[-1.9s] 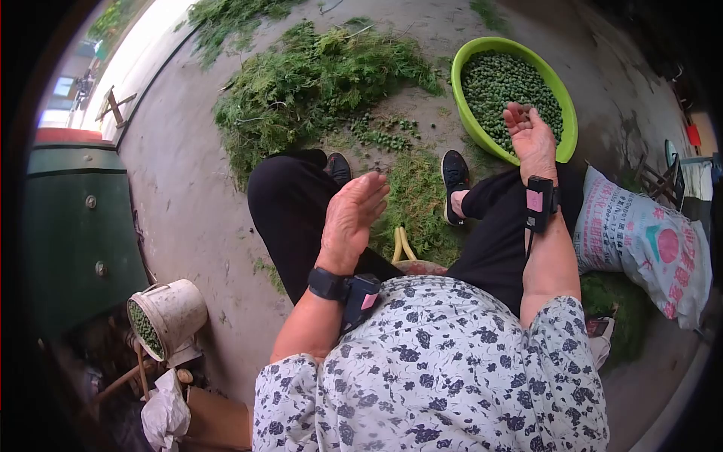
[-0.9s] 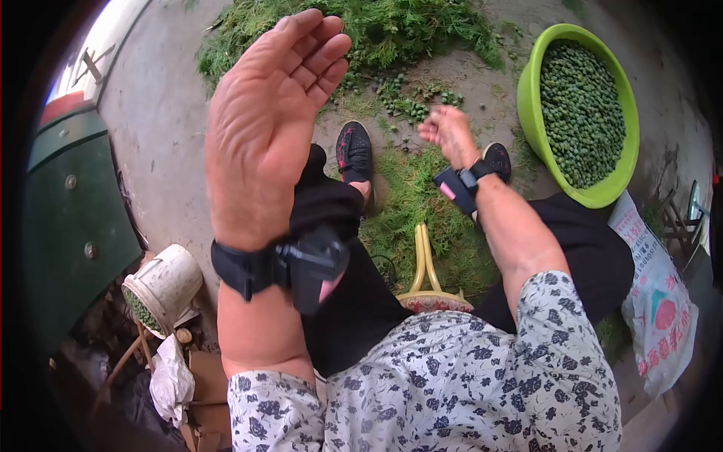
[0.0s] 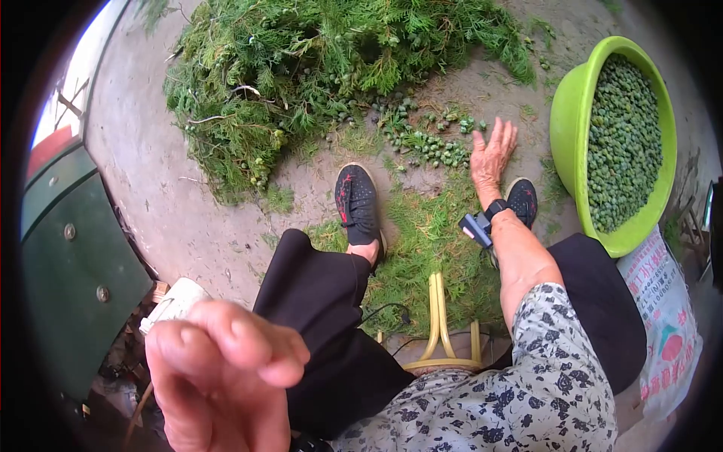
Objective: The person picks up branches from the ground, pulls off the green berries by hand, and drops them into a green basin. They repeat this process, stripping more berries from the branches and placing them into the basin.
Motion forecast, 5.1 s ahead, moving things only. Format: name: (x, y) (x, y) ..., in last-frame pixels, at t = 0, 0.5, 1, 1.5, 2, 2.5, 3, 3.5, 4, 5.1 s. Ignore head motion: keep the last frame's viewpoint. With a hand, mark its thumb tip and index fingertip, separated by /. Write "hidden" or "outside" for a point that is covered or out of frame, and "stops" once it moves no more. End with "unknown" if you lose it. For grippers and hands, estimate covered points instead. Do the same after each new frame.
handful of green berries: hidden hidden hidden hidden hidden (482, 80) outside outside outside (512, 409)
left hand: (154, 417)/(182, 352) (141, 404)/(172, 333) (112, 384)/(129, 334) (129, 410)/(147, 362) (148, 410)/(176, 359) (112, 354)/(148, 280) (191, 392)/outside outside outside (513, 407)/(535, 404)
right hand: (473, 131)/(500, 117) (394, 90)/(394, 76) (348, 101)/(353, 93) (413, 118)/(429, 82) (401, 94)/(399, 79) (496, 42)/(480, 39) unknown

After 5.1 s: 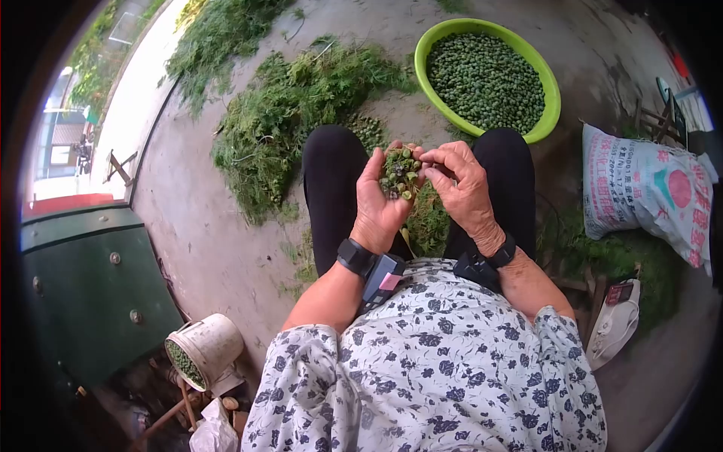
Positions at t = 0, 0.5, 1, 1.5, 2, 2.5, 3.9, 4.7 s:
handful of green berries: (400, 173) (364, 181) (366, 181) (369, 180) (370, 177) (369, 181) (388, 193) (382, 189)
left hand: (377, 148)/(396, 145) (340, 163)/(356, 155) (342, 166)/(357, 157) (345, 164)/(362, 155) (348, 164)/(362, 154) (348, 164)/(364, 156) (375, 171)/(387, 168) (363, 167)/(382, 162)
right hand: (429, 171)/(425, 157) (382, 185)/(373, 174) (410, 160)/(400, 156) (382, 208)/(375, 195) (394, 176)/(390, 162) (397, 172)/(397, 164) (389, 170)/(386, 167) (566, 33)/(544, 36)

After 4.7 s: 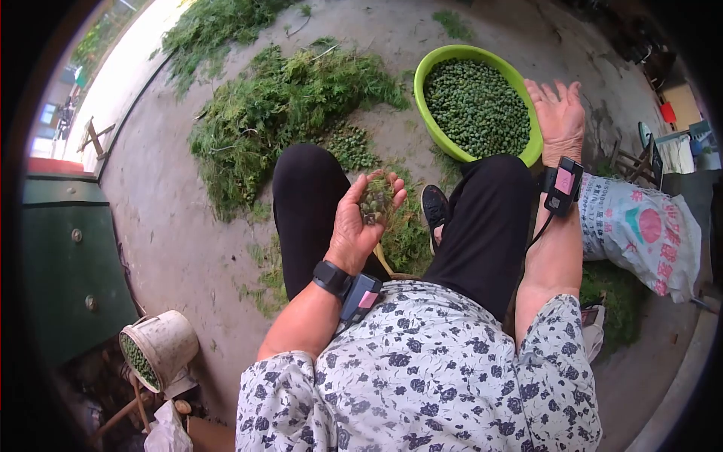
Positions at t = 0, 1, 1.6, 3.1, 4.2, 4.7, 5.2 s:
right hand: (576, 81)/(552, 79) (402, 174)/(396, 170) (401, 186)/(394, 172) (406, 180)/(404, 171) (401, 179)/(397, 172) (408, 179)/(403, 173) (413, 175)/(409, 168)

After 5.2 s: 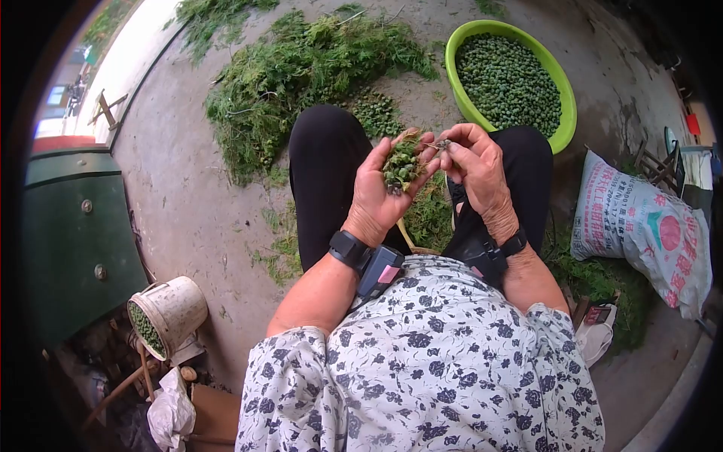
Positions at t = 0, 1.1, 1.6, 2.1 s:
right hand: (449, 145)/(444, 137) (429, 155)/(422, 145) (427, 164)/(424, 153) (437, 153)/(431, 146)

